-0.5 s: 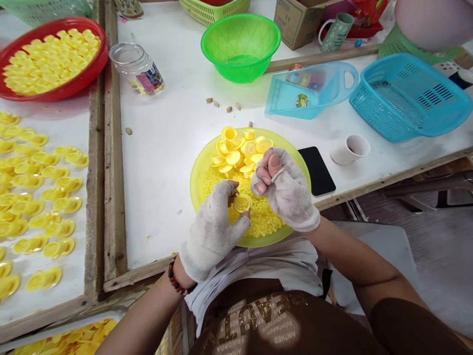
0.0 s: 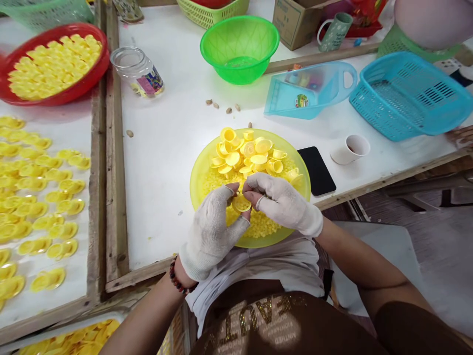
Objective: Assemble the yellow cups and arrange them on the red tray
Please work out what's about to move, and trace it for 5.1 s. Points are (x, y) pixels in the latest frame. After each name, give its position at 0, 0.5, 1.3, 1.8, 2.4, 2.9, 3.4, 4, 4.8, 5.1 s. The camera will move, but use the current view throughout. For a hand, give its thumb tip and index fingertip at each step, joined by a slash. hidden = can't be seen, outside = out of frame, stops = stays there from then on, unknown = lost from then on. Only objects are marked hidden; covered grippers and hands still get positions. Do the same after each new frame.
yellow plastic cup: (242, 202) (241, 202) (188, 216) (72, 230) (78, 227) stops
yellow plastic cup: hidden hidden hidden hidden hidden hidden (234, 193) (250, 197) stops
left hand: (243, 208)/(240, 189) (243, 208)/(240, 190) (202, 208)/(194, 191) (82, 228)/(75, 226) (136, 194)/(140, 189) (216, 149)/(220, 163) (234, 198)/(231, 186) (250, 205)/(245, 187) (252, 207)/(248, 183) (253, 208)/(248, 182)
right hand: (247, 197)/(247, 199) (249, 194)/(245, 196) (257, 200)/(255, 193) (248, 215)/(245, 210) (247, 192)/(255, 205) (260, 174)/(267, 186) (269, 145)/(265, 169) (279, 139)/(270, 164) (281, 149)/(268, 173) (279, 141)/(268, 167)

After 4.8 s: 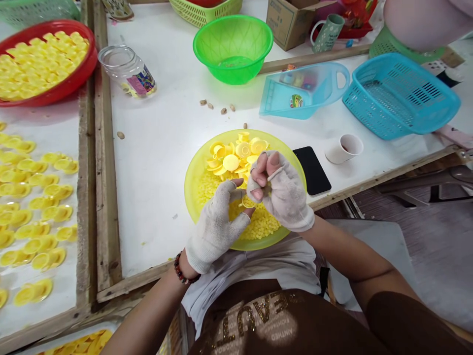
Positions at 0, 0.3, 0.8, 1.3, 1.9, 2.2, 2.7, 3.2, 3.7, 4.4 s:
yellow plastic cup: (248, 201) (249, 201) (240, 202) (238, 205) (203, 202) (56, 264) (44, 289) (55, 283) stops
left hand: (248, 209)/(244, 185) (249, 210)/(243, 184) (245, 208)/(240, 191) (243, 207)/(241, 192) (215, 205)/(205, 190) (63, 258)/(64, 251) (63, 266)/(55, 259) (233, 164)/(235, 164) (243, 196)/(246, 194) (241, 200)/(242, 190)
right hand: (276, 151)/(263, 175) (273, 143)/(263, 169) (251, 191)/(248, 190) (251, 196)/(250, 189) (255, 200)/(252, 195) (258, 213)/(252, 202) (249, 231)/(251, 227) (250, 177)/(257, 193) (262, 140)/(252, 170) (252, 170)/(251, 180)

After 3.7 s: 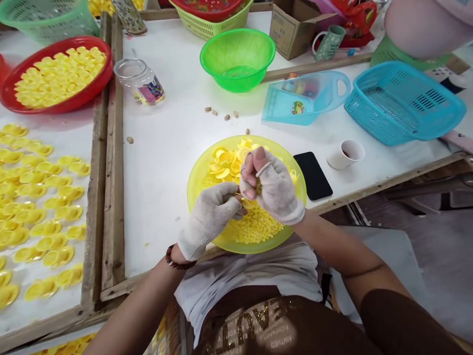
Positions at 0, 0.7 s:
right hand: (261, 146)/(252, 174) (252, 175)/(251, 184)

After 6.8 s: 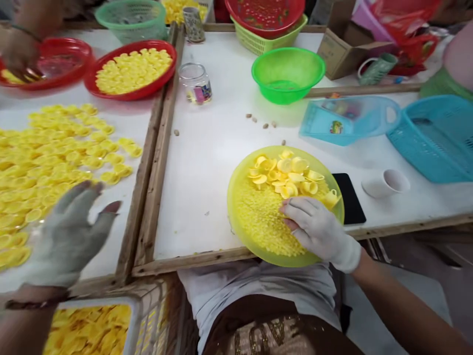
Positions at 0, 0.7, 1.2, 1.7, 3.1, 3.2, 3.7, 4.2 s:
yellow plastic cup: hidden (265, 197) (279, 214) (291, 216) (116, 198) (107, 197) stops
yellow plastic cup: hidden hidden hidden hidden hidden hidden (306, 195) (293, 205)
left hand: (115, 210)/(107, 182) (259, 200)/(261, 198) (278, 220)/(277, 209) (288, 222)/(289, 213) (145, 188)/(135, 179) (187, 188)/(182, 180) (280, 199)/(283, 190) (265, 209)/(263, 197)
right hand: (286, 221)/(279, 213) (270, 234)/(274, 227) (314, 167)/(303, 191) (325, 167)/(309, 188) (272, 234)/(278, 234) (270, 230)/(278, 232) (324, 174)/(320, 189) (304, 149)/(293, 174)

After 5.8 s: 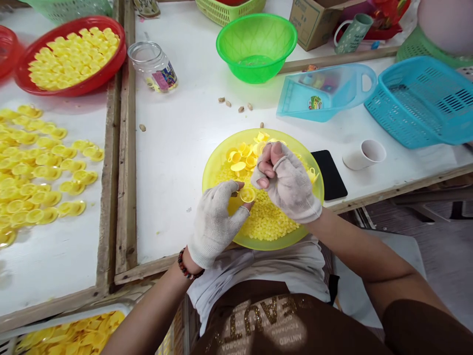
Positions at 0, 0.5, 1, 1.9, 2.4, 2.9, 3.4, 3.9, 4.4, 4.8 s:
yellow plastic cup: (247, 194) (120, 211) (32, 237) (48, 232) stops
yellow plastic cup: hidden hidden hidden (250, 189) (256, 192) (250, 192) (248, 192) (192, 195) (55, 237) (73, 231)
left hand: (246, 202)/(241, 188) (129, 215)/(116, 208) (59, 221)/(46, 226) (242, 192)/(244, 180) (251, 192)/(250, 186) (255, 199)/(247, 190) (251, 200)/(245, 184) (192, 205)/(182, 192) (110, 210)/(112, 208) (209, 174)/(211, 171)
right hand: (275, 138)/(268, 163) (257, 207)/(251, 203) (247, 229)/(251, 217) (278, 138)/(268, 162) (285, 131)/(268, 157) (266, 150)/(260, 168) (260, 176)/(260, 183) (261, 199)/(262, 204) (256, 212)/(254, 211) (243, 220)/(258, 224)

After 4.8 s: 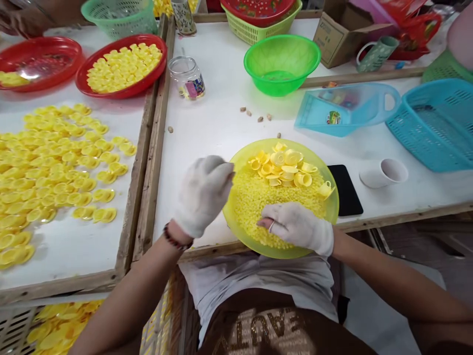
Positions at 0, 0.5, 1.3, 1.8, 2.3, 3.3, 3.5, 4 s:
yellow plastic cup: hidden (265, 180) (281, 204) (216, 188) (115, 198) (137, 193) stops
left hand: (230, 176)/(232, 173) (260, 188)/(257, 179) (279, 211)/(276, 204) (222, 195)/(216, 181) (123, 200)/(119, 205) (246, 173)/(253, 167) (244, 166)/(250, 164) (270, 169)/(265, 175)
right hand: (257, 224)/(271, 229) (301, 156)/(293, 177) (305, 149)/(290, 169) (285, 193)/(286, 201) (267, 226)/(266, 219) (299, 161)/(297, 183) (298, 157)/(295, 180) (290, 167)/(287, 172)

